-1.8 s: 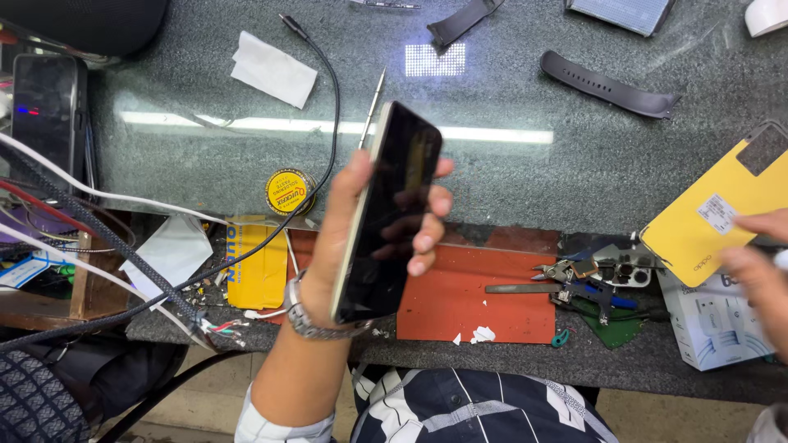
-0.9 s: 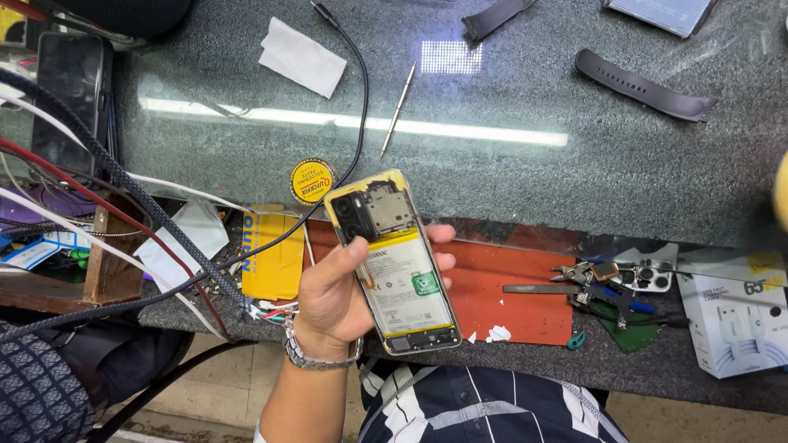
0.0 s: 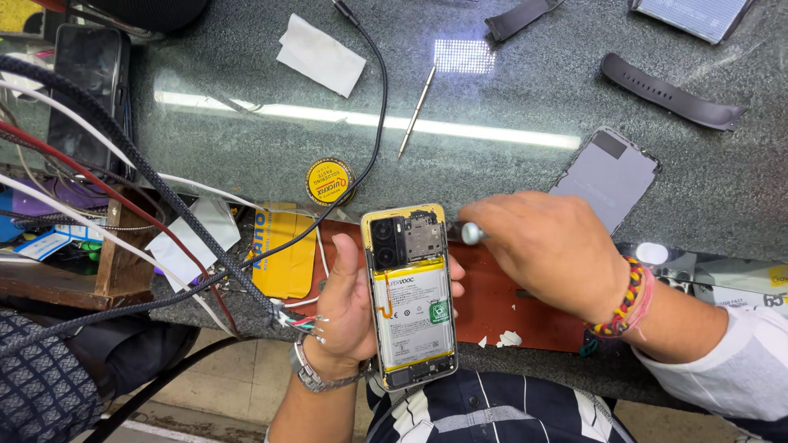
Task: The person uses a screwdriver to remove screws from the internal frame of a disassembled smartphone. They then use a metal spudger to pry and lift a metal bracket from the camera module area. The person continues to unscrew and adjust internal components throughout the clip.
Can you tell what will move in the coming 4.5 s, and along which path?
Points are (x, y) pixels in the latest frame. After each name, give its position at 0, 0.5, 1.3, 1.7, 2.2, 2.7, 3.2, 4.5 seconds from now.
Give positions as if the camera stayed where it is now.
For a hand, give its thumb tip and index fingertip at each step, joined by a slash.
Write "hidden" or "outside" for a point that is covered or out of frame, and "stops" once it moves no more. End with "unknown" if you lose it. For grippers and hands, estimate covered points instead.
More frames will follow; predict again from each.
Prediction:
opened gold smartphone: (410, 297) (442, 277) (480, 252) (480, 255) (484, 260) stops
phone back cover, yellow outside and grey inside: (589, 197) (568, 216) (589, 215) stops
silver precision screwdriver: (468, 233) (585, 186) (654, 209) (620, 195) (619, 207) (592, 197) (594, 198) (615, 201)
left hand: (335, 235)/(434, 231) (374, 197)/(484, 217) (443, 160)/(541, 209) (454, 161)/(547, 182) (461, 166)/(541, 171) (461, 165)/(541, 163) (461, 166)/(540, 163) (469, 160)/(556, 173)
right hand: (489, 234)/(470, 218) (569, 209)/(566, 185) (659, 212)/(669, 193) (610, 198)/(624, 183) (614, 220)/(624, 200) (613, 226)/(594, 190) (596, 239)/(587, 178) (627, 224)/(632, 204)

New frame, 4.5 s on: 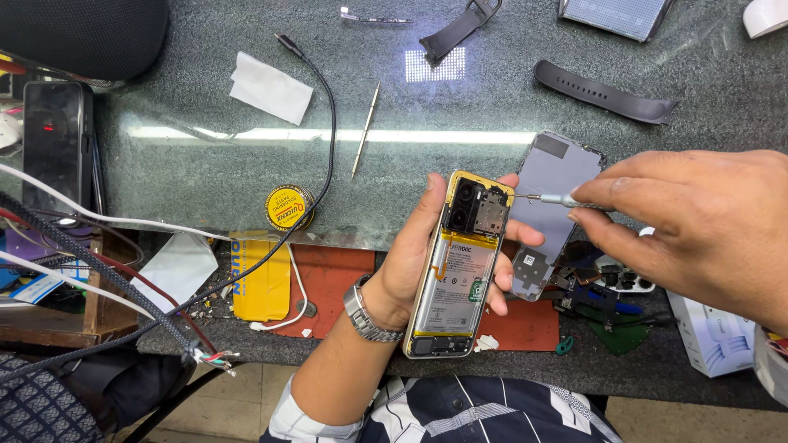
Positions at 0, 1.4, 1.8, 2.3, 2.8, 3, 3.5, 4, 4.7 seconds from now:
opened gold smartphone: (459, 265) (467, 270) (467, 267) (446, 227) (418, 180) (416, 182) (423, 184) (433, 171) (448, 81)
silver precision screwdriver: (569, 201) (510, 212) (563, 201) (575, 240) (528, 233) (497, 276) (480, 274) (505, 260) (527, 184)
left hand: (428, 172)/(517, 176) (441, 183)/(513, 219) (433, 175)/(520, 178) (395, 162)/(478, 156) (361, 150)/(427, 118) (354, 154)/(416, 115) (365, 157)/(426, 120) (386, 144)/(450, 112) (417, 54)/(467, 18)
right hand: (582, 222)/(584, 202) (499, 229)/(511, 192) (555, 216)/(565, 182) (566, 266)/(567, 235) (540, 253)/(514, 224) (519, 300)/(516, 275) (500, 299)/(503, 278) (528, 291)/(501, 253) (541, 219)/(529, 173)

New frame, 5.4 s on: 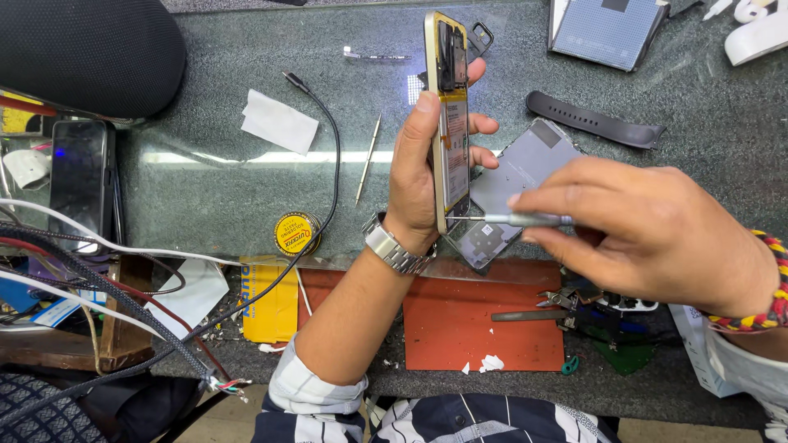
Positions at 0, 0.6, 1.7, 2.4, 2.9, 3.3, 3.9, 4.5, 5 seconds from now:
opened gold smartphone: (448, 121) (454, 122) (453, 119) (455, 120) (450, 118) (450, 118) (454, 117) (426, 181) (409, 189)
silver precision screwdriver: (523, 219) (490, 231) (541, 186) (515, 210) (523, 212) (525, 208) (522, 211) (528, 220) (591, 308)
left hand: (419, 98)/(467, 65) (425, 97)/(474, 75) (422, 87)/(470, 70) (411, 87)/(469, 69) (414, 92)/(466, 67) (417, 92)/(467, 63) (419, 90)/(469, 63) (379, 155)/(428, 112) (357, 174)/(411, 135)
right hand: (537, 248)/(521, 205) (489, 236)/(488, 193) (538, 204)/(536, 180) (530, 226)/(534, 203) (532, 245)/(518, 195) (538, 241)/(519, 186) (538, 241)/(519, 198) (568, 246)/(542, 216) (571, 315)/(568, 299)

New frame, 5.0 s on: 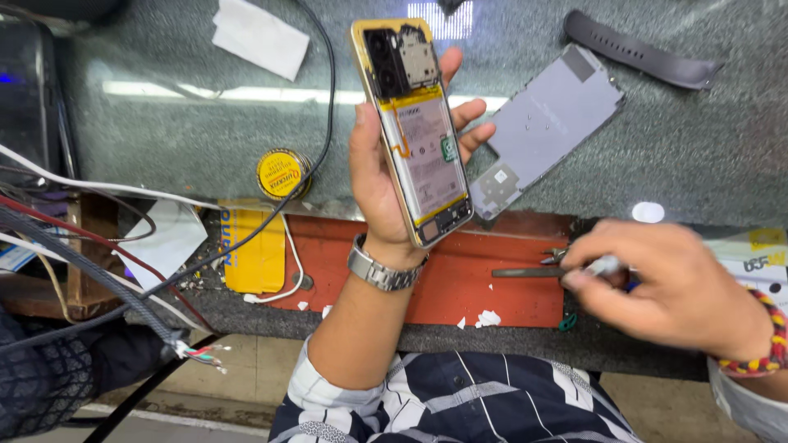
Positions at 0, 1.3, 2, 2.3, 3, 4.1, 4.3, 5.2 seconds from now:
opened gold smartphone: (412, 130) (319, 144) (346, 141) (301, 175) (244, 309) (439, 119) (438, 122) (447, 120)
silver precision screwdriver: (597, 268) (585, 319) (632, 205) (563, 301) (463, 317) (527, 210) stops
left hand: (353, 110)/(418, 65) (247, 129)/(312, 69) (280, 117)/(345, 64) (225, 164)/(297, 103) (166, 313)/(247, 231) (388, 85)/(454, 44) (390, 86)/(454, 44) (401, 93)/(460, 50)
right hand: (576, 274)/(574, 258) (579, 322)/(583, 300) (595, 194)/(608, 180) (549, 301)/(551, 280) (477, 322)/(456, 306) (542, 231)/(550, 211) stops

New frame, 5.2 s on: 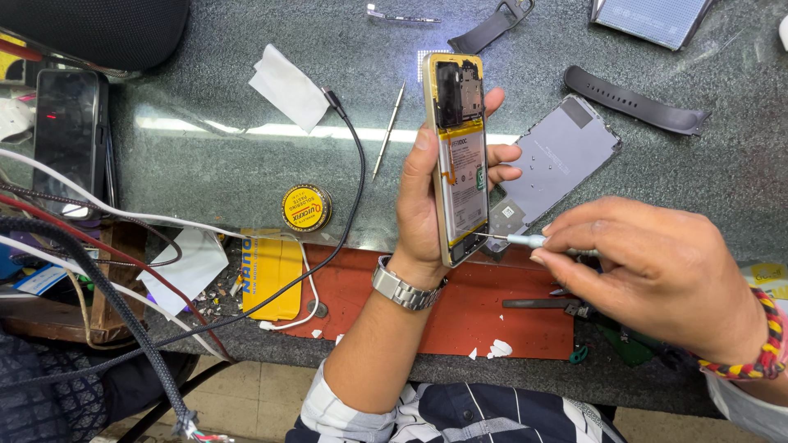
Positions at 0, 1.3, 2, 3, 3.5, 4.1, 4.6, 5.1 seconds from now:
opened gold smartphone: (458, 158) (454, 156) (443, 157) stops
silver precision screwdriver: (533, 241) (540, 235) (551, 234) (523, 243) (526, 242) (529, 241) (534, 229) (521, 251)
left hand: (417, 133)/(470, 96) (412, 132)/(466, 92) (402, 139)/(449, 90) stops
right hand: (547, 263)/(556, 242) (545, 272)/(532, 223) (570, 256)/(568, 231) (542, 271)/(534, 237) (545, 276)/(528, 221) (542, 278)/(524, 221) (564, 263)/(543, 230) (552, 277)/(544, 252)

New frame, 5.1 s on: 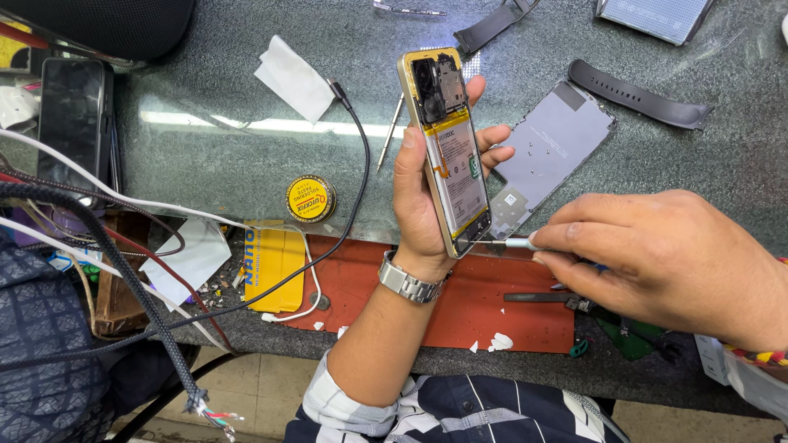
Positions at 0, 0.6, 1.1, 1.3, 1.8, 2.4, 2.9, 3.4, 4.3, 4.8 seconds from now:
silver precision screwdriver: (523, 244) (513, 244) (518, 244) (522, 244) (527, 236) (500, 248) (512, 246) (513, 249) (495, 265) (536, 207)
right hand: (554, 269)/(547, 245) (549, 278)/(522, 229) (554, 281)/(526, 225) (550, 280)/(522, 224) (564, 266)/(537, 230) (493, 251)/(491, 222) (496, 244)/(504, 223) (502, 238)/(506, 218) (485, 260)/(495, 240) (532, 214)/(538, 196)

